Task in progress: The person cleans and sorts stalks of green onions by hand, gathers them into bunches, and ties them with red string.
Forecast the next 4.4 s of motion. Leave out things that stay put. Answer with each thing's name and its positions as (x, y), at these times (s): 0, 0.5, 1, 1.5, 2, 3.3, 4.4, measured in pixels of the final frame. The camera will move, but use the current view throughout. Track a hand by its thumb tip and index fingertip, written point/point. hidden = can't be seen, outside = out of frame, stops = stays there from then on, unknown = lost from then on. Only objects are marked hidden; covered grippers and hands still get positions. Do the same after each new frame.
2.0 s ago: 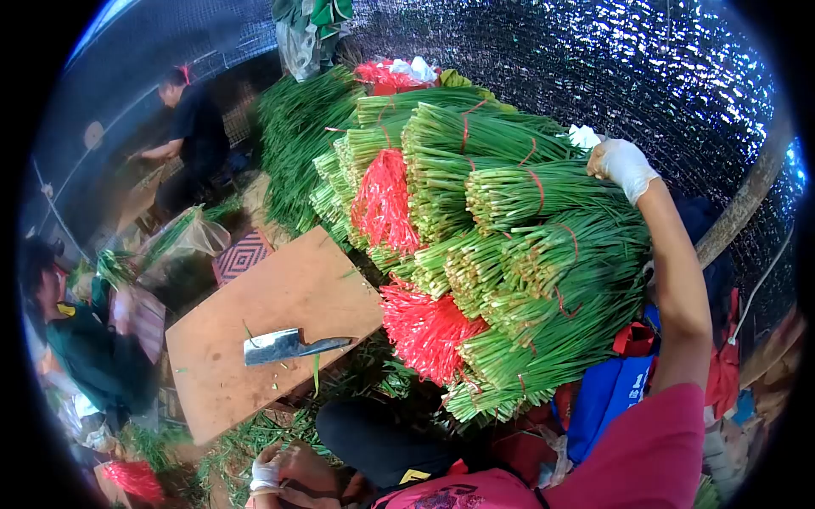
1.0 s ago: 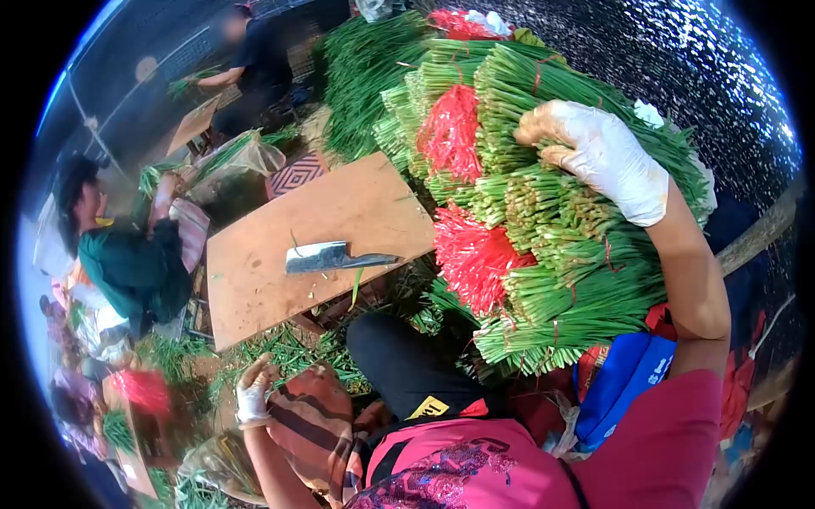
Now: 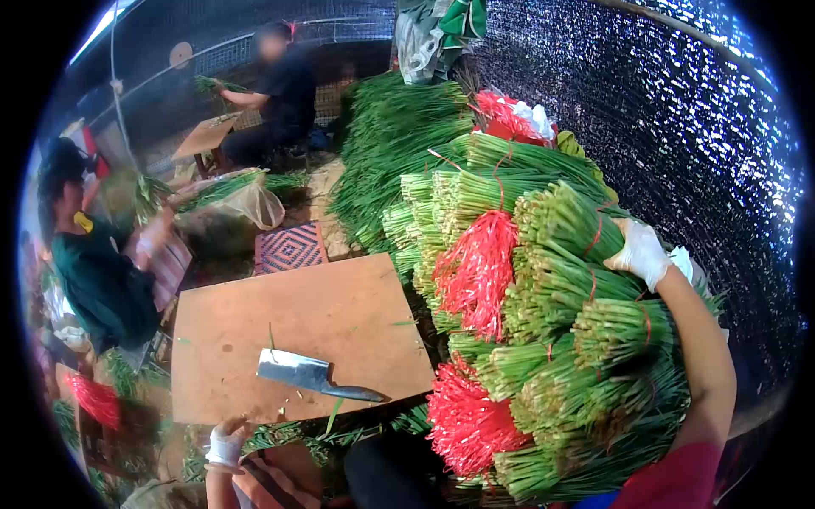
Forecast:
tied green onion bundle: (630, 331) (630, 331) (630, 331) (636, 328) (576, 162) (590, 185) (590, 185)
tied green onion bundle: (579, 227) (589, 121) (528, 165) stops
tied green onion bundle: (576, 282) (576, 282) (576, 282) (576, 282) (576, 282) (576, 282) (588, 142)
left hand: (245, 427)/(244, 419) (258, 422)/(257, 413) (274, 406)/(275, 397) (288, 412)/(291, 402) (263, 433)/(264, 422) (265, 465)/(264, 454) (271, 452)/(271, 442)
right hand: (608, 267)/(615, 219) (607, 130)/(601, 90) (663, 359)/(670, 288) (666, 344)/(666, 293) (658, 195)/(655, 146) (596, 330)/(608, 254) (616, 157)/(612, 111)

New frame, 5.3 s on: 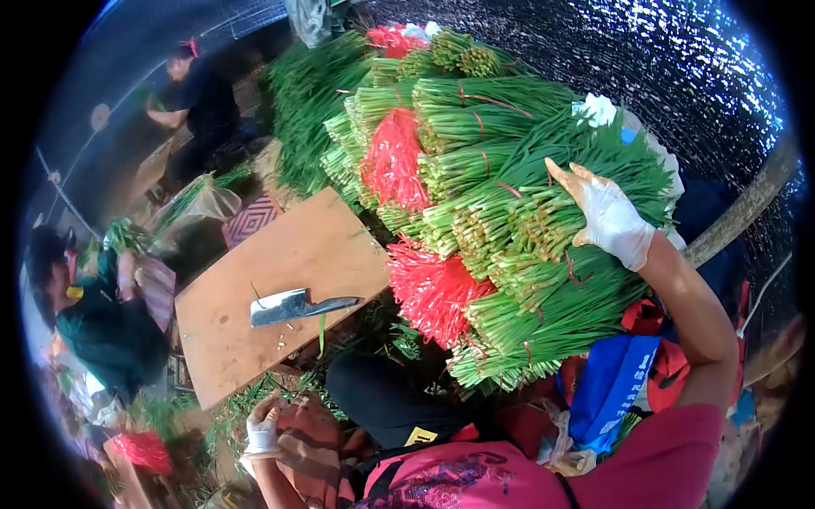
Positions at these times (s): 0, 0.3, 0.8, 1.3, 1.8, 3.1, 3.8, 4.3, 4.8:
tied green onion bundle: (560, 219) (560, 219) (577, 211) (559, 17) (497, 76) hidden hidden hidden hidden
left hand: (277, 408)/(275, 394) (280, 421)/(276, 408) (293, 409)/(291, 395) (284, 397)/(281, 387) (297, 389)/(296, 381) outside outside outside outside
right hand: (577, 241)/(554, 160) (601, 235)/(586, 155) (599, 223)/(583, 171) (601, 38)/outside (525, 75)/(502, 51) (312, 488)/(297, 486) outside outside outside

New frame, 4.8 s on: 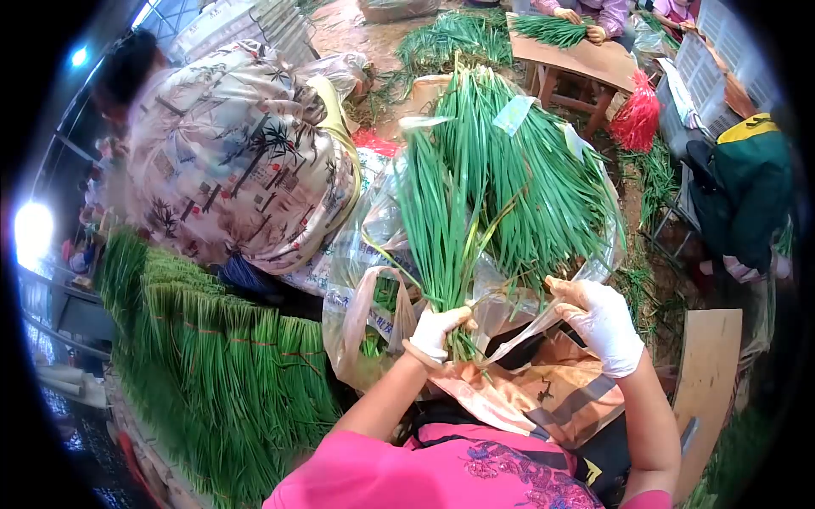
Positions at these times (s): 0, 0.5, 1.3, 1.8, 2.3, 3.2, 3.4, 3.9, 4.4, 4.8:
loose bunch of green onions: (446, 242) (621, 246) hidden hidden (757, 302) (661, 353) (644, 326) (605, 293) (594, 280) (631, 332)
left hand: (466, 308)/(468, 302) (517, 355)/(519, 322) (736, 406)/(775, 351) (667, 333)/(697, 311) (752, 361)/(761, 337) (669, 356)/(672, 356) (661, 299)/(663, 296) (610, 256)/(617, 256) (585, 235)/(595, 237) (641, 304)/(643, 298)
right hand: (561, 310)/(558, 280) (578, 293)/(577, 266) unknown

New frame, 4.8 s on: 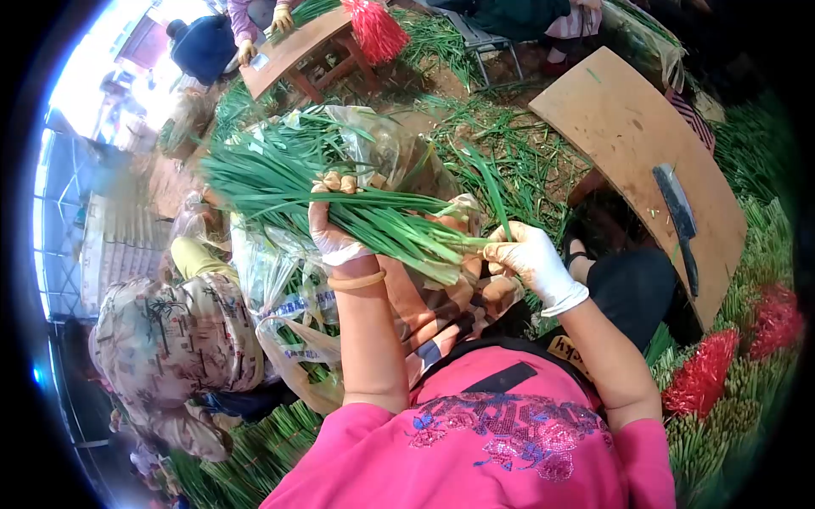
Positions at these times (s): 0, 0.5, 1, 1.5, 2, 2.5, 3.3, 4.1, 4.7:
loose bunch of green onions: (350, 210) (309, 225) (444, 205) (354, 202) (393, 203) (344, 203) (383, 190) (348, 187) (331, 219)
left hand: (316, 192)/(323, 183) (262, 219)/(268, 219) (426, 172)/(432, 164) (320, 178)/(325, 167) (369, 169)/(379, 158) (310, 178)/(310, 167) (363, 161)/(363, 149) (306, 171)/(310, 162) (285, 191)/(288, 181)
right hand: (488, 247)/(490, 247) (669, 201)/(655, 197) (545, 208)/(543, 209) (596, 234)/(600, 219) (497, 262)/(491, 201) (613, 234)/(613, 219) (483, 264)/(485, 283) (494, 272)/(490, 224) (556, 235)/(548, 199)

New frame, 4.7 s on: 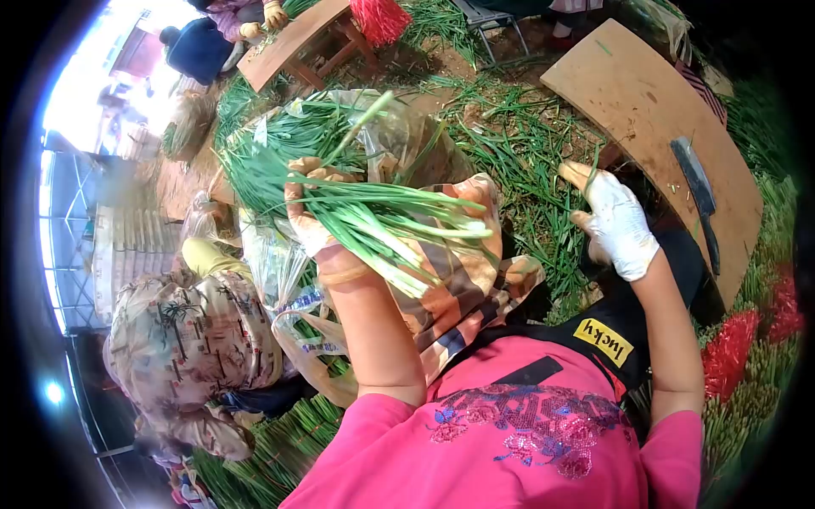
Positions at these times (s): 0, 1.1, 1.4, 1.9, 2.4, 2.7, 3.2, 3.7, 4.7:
loose bunch of green onions: (341, 206) (379, 218) (381, 217) (378, 209) (316, 211) (357, 210) (438, 164) (440, 184) (355, 193)
left hand: (290, 181)/(292, 170) (334, 185)/(340, 173) (330, 185)/(338, 173) (336, 175)/(341, 165) (264, 195)/(267, 185) (309, 173)/(315, 160) (449, 167)/(445, 133) (422, 169)/(427, 141) (306, 175)/(307, 165)
right hand: (581, 212)/(572, 175) (521, 277)/(528, 254) (545, 254)/(550, 251) (497, 291)/(500, 260) (684, 248)/(678, 252) (721, 179)/(706, 174) (585, 194)/(577, 218) (548, 227)/(531, 213) (598, 254)/(598, 215)

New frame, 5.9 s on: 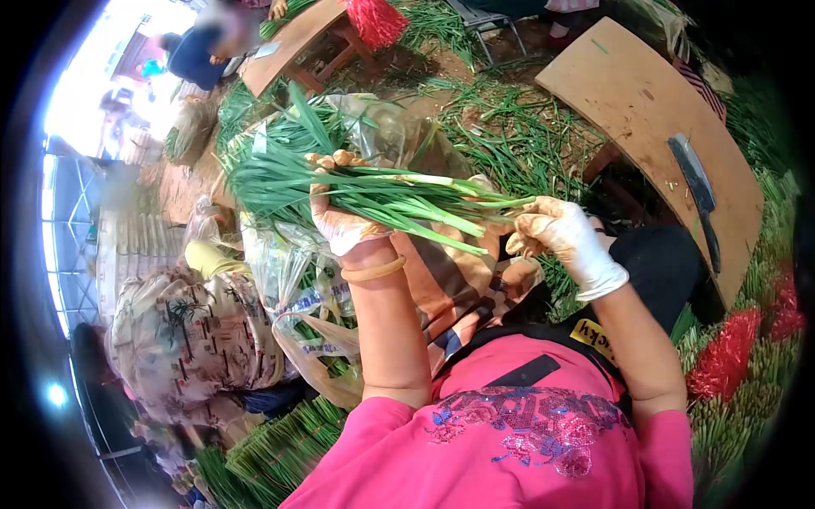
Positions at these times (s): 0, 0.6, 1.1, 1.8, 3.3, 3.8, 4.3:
loose bunch of green onions: (357, 191) (372, 184) (383, 181) (375, 182) (518, 131) (473, 141) (480, 128)
cleaver with dark handle: (698, 190) (698, 190) (698, 190) (698, 190) (693, 190) (705, 206) (717, 196)
left hand: (321, 176)/(312, 158) (338, 163)/(333, 147) (361, 159)/(352, 137) (348, 161)/(338, 142) (541, 110)/(532, 91) (477, 107)/(465, 81) (506, 129)/(504, 96)
right hand: (521, 217)/(514, 223) (505, 226)/(497, 240) (496, 207)/(499, 197) (551, 144)/(534, 128) (706, 231)/(714, 220) (703, 229)/(701, 226) (715, 236)/(724, 219)

